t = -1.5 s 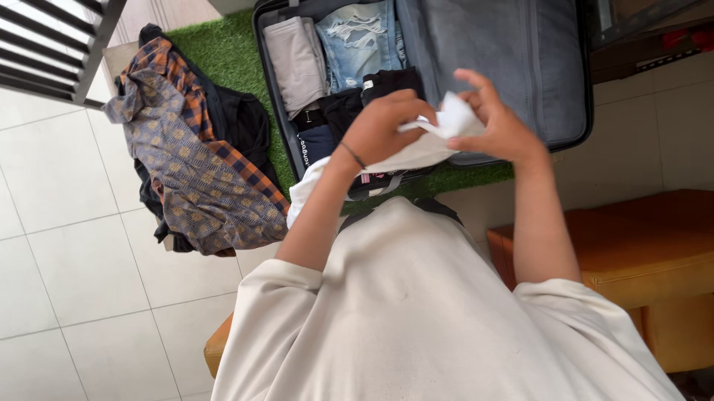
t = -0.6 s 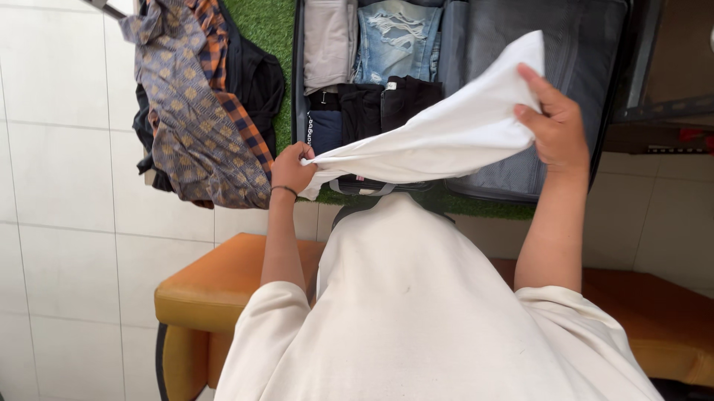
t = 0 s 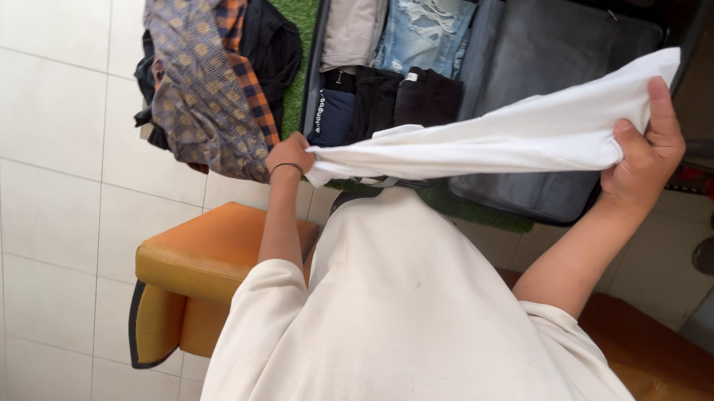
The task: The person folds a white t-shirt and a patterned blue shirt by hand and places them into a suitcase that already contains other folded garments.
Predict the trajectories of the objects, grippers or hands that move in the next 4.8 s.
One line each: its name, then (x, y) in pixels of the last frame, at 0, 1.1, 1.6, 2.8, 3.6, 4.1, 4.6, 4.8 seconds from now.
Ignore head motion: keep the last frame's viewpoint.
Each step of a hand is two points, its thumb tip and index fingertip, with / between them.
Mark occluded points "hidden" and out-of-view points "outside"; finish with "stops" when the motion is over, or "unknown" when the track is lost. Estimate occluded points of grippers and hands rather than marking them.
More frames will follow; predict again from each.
white t-shirt: (491, 140) (444, 118) (446, 107) (463, 100) (434, 160) (398, 207) (434, 146) (430, 121)
left hand: (310, 153)/(304, 144) (323, 100)/(312, 81) (425, 19)/outside (365, 10)/outside (262, 60)/(246, 44) (163, 131)/(165, 111) (304, 21)/(310, 26) (314, 14)/(317, 22)
right hand: (617, 122)/(654, 80) (596, 140)/(629, 142) (581, 108)/(602, 105) (687, 130)/(699, 129) unknown

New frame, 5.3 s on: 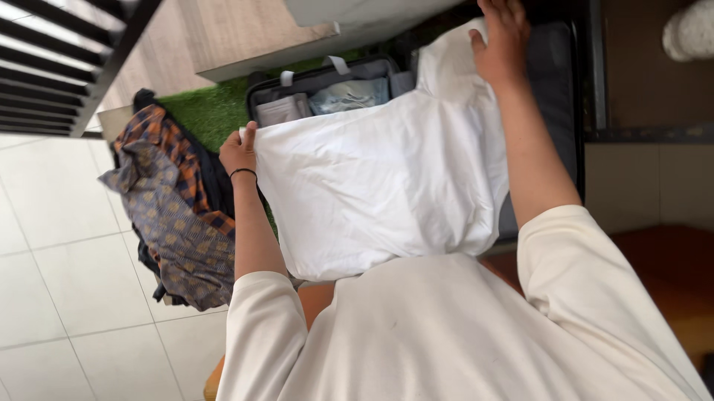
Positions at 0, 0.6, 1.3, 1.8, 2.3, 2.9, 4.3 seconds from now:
white t-shirt: (385, 178) (377, 171) (372, 191) (369, 199) (383, 214) (378, 202) (379, 216)
left hand: (255, 124)/(250, 140) (275, 193)/(260, 191) (289, 281)/(270, 285) (277, 288)/(271, 286) (265, 314)/(259, 306) (278, 306)/(268, 295) (260, 321)/(259, 312)
right hand: (477, 31)/(480, 9) (503, 218)/(515, 214) (501, 234)/(508, 232) (509, 231)/(514, 211) (541, 218)/(547, 194) (508, 223)/(503, 208) (513, 277)/(507, 266)

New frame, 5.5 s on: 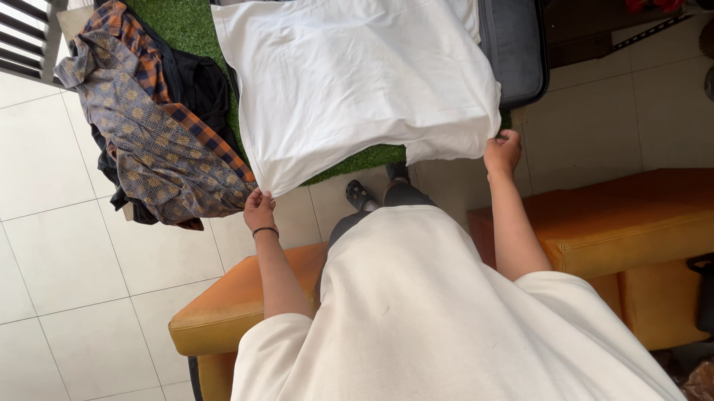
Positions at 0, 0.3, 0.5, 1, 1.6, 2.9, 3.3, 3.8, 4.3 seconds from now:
white t-shirt: (363, 80) (362, 82) (362, 85) (362, 73) (359, 63) (353, 54) (356, 68) (361, 69) (369, 67)
left hand: (268, 191)/(264, 188) (268, 189)/(263, 184) (251, 169)/(248, 166) (260, 94)/(247, 92) (233, 62)/(226, 56) (224, 6)/(217, 10) (232, 29)/(225, 22) (328, 34)/(320, 17) (291, 41)/(279, 28)
right hand: (490, 142)/(500, 134) (503, 102)/(510, 94) (496, 54)/(504, 45) outside outside outside outside (357, 10)/outside outside

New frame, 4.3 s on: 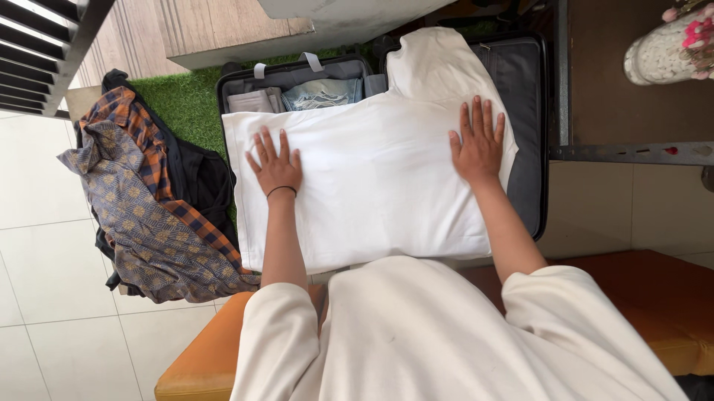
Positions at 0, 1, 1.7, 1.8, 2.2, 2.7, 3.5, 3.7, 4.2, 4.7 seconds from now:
white t-shirt: (379, 176) (380, 190) (386, 199) (387, 203) (388, 212) (389, 203) (392, 198) (390, 203) (394, 195) (395, 167)
left hand: (297, 151)/(284, 131) (301, 201)/(283, 179) (322, 272)/(306, 247) (304, 274)/(283, 251) (340, 294)/(324, 268) (287, 290)/(277, 265) (283, 294)/(280, 288) (277, 301)/(273, 295) (268, 301)/(263, 302) (278, 277)/(264, 269)
right hand: (448, 133)/(462, 103) (466, 184)/(484, 159) (438, 262)/(451, 239) (466, 264)/(482, 242) (405, 289)/(417, 266) (481, 271)/(486, 243) (479, 276)/(488, 267) (485, 278)/(490, 271) (488, 275)/(492, 271) (453, 264)/(460, 271)

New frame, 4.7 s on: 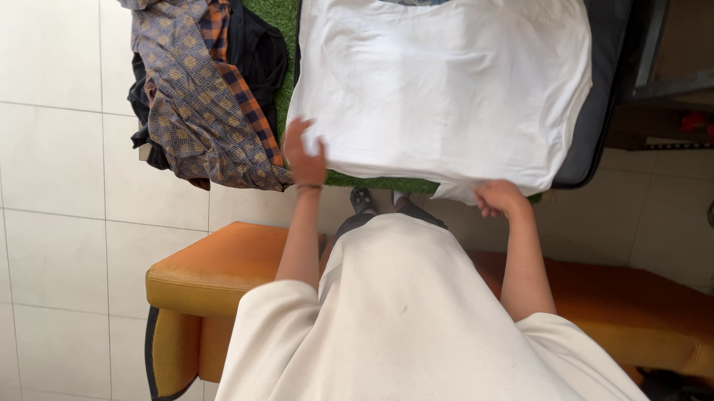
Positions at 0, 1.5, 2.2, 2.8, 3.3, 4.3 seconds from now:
white t-shirt: (441, 95) (433, 66) (445, 65) (439, 54) (428, 96) (430, 97)
left hand: (319, 140)/(311, 124) outside outside outside (302, 82)/(299, 78) (310, 41)/(308, 35)
right hand: (478, 188)/(482, 198) outside outside outside (542, 135)/(546, 127) (565, 51)/(568, 46)

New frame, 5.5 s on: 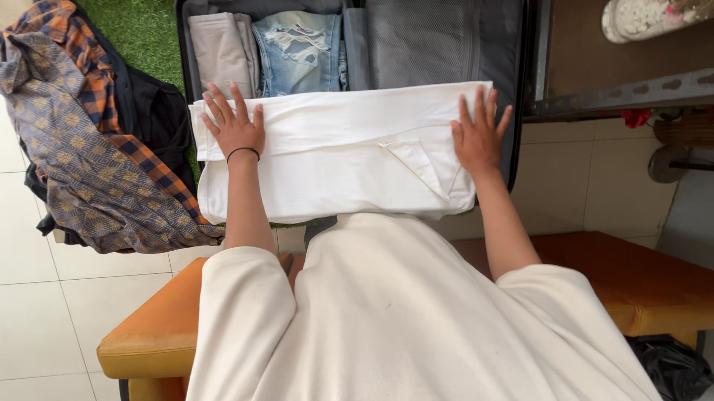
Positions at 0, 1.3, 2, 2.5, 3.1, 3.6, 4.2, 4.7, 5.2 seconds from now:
white t-shirt: (346, 150) (340, 155) (339, 144) (338, 141) (342, 154) (354, 169) (355, 173) (340, 196) (337, 202)
left hand: (262, 107)/(238, 84) (401, 150)/(395, 138) (387, 127)/(386, 100) (407, 145)/(405, 114) (402, 169)/(397, 134) (358, 189)/(349, 158) (235, 238)/(214, 227) (202, 265)/(197, 255) (199, 262)/(195, 251)
right hand: (451, 125)/(460, 99) (448, 161)/(454, 141) (447, 98)/(451, 75) (413, 121)/(420, 96) (417, 149)/(429, 122) (464, 170)/(484, 147) (437, 234)/(448, 221) (438, 277)/(441, 259) (483, 245)/(484, 232)

